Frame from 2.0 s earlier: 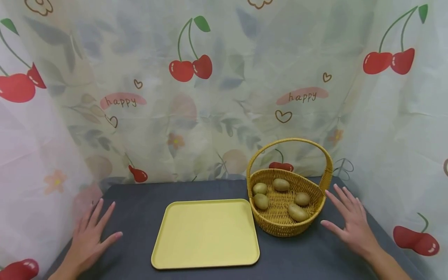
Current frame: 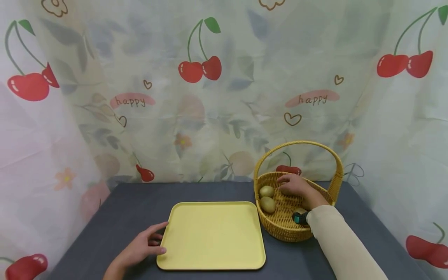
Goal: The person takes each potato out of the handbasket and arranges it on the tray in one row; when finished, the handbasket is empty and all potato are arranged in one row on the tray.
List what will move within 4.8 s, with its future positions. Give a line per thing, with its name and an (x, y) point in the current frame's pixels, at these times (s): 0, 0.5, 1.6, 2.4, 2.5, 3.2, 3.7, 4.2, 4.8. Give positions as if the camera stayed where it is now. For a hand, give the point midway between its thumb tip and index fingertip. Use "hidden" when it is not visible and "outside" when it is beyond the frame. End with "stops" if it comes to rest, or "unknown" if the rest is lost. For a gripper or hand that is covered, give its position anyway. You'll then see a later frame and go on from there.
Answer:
brown potato: (288, 190) (281, 191) (284, 185) (278, 197) (270, 201) (223, 214) (196, 226) (174, 237) (171, 240)
right hand: (276, 183) (275, 188) (277, 185) (271, 195) (265, 196) (218, 212) (193, 223) (172, 231) (171, 235)

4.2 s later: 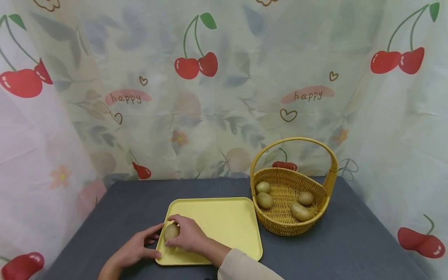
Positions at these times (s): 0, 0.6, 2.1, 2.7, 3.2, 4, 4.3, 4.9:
right hand: (169, 228) (169, 231) (220, 214) (255, 192) (262, 184) (259, 197) (259, 203) (261, 192)

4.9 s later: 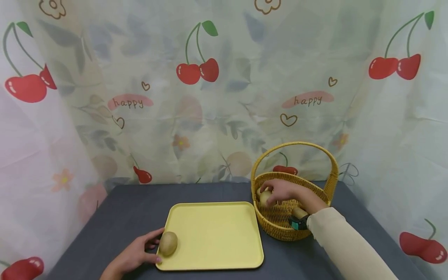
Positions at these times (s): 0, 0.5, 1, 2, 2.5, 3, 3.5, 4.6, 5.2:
brown potato: (267, 199) (270, 204) (252, 218) (193, 239) (185, 240) stops
right hand: (262, 196) (264, 201) (247, 212) (192, 235) (184, 235) (191, 231) (212, 222) (282, 201) (286, 217)

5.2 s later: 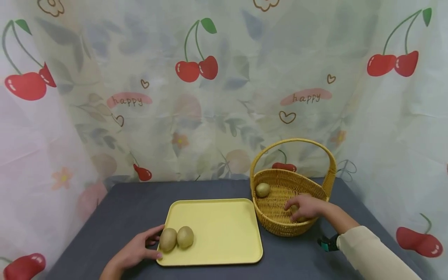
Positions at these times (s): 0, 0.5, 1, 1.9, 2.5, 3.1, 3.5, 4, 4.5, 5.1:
long brown potato: (299, 212) (296, 209) (292, 201) (239, 215) (209, 229) (201, 235) stops
right hand: (285, 213) (288, 209) (283, 199) (235, 211) (206, 224) (198, 229) (199, 229) (220, 219) (254, 187) (263, 174)

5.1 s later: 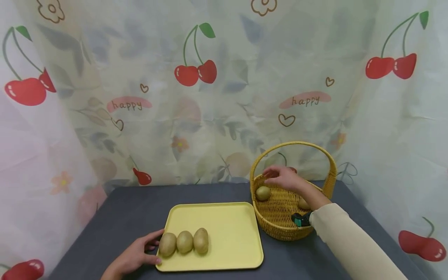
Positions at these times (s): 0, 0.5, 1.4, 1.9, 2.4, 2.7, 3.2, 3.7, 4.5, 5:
brown potato: (263, 193) (263, 193) (263, 199) (269, 190) (265, 189) (251, 199) (225, 221) (217, 235) stops
right hand: (263, 177) (258, 185) (257, 198) (263, 186) (259, 189) (246, 199) (220, 222) (213, 233) (212, 236) (209, 233)

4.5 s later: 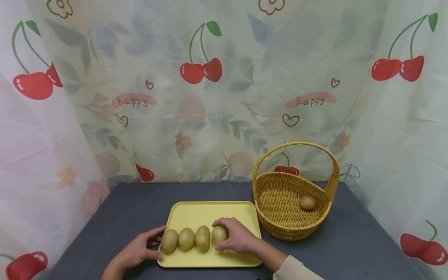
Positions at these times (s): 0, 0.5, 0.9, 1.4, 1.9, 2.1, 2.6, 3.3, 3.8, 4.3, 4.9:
small brown potato: (308, 203) (308, 203) (308, 203) (308, 203) (308, 203) (308, 203) (308, 203) (308, 203) (306, 203) (293, 199) (272, 196)
right hand: (214, 233) (211, 231) (212, 233) (215, 230) (249, 210) (261, 199) (280, 187) (285, 193) (293, 206) (286, 202) (264, 197)

